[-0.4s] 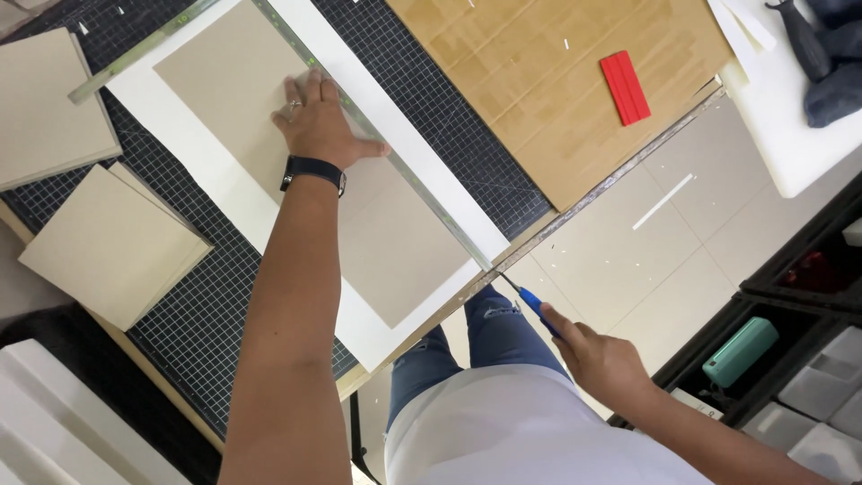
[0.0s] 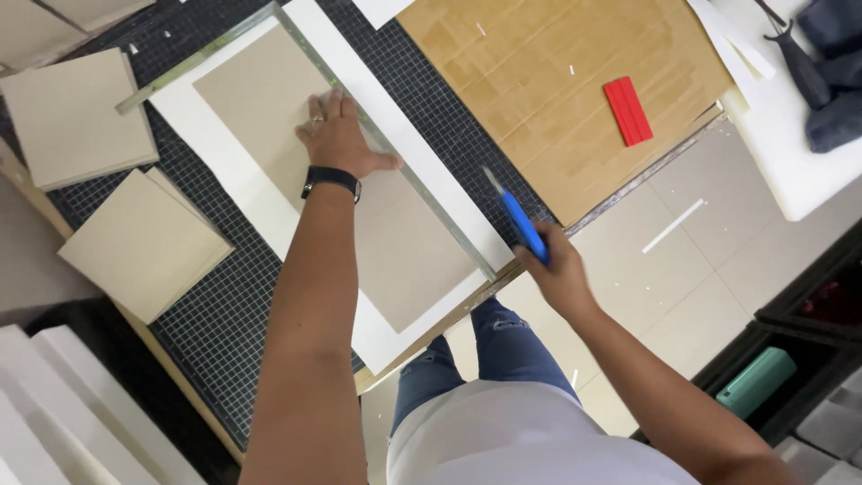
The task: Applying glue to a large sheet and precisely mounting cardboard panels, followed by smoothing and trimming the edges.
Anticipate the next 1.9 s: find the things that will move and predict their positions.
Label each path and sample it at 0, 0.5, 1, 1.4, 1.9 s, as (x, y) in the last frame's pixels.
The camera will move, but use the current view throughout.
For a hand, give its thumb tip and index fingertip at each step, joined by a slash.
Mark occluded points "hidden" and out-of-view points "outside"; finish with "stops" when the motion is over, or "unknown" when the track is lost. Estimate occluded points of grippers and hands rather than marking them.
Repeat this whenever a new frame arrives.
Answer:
blue utility knife: (524, 225) (476, 199) (474, 178) (484, 174) (498, 185)
long white paper strip: (408, 131) (396, 118) (404, 114) (431, 102) (454, 109)
left hand: (400, 165)/(344, 96) (399, 166)/(349, 104) (402, 166)/(366, 115) (483, 244)/(478, 219) (519, 246)/(500, 222)
right hand: (520, 251)/(528, 236) (474, 238)/(492, 216) (480, 212)/(494, 190) (491, 203)/(509, 180) (512, 214)/(520, 192)

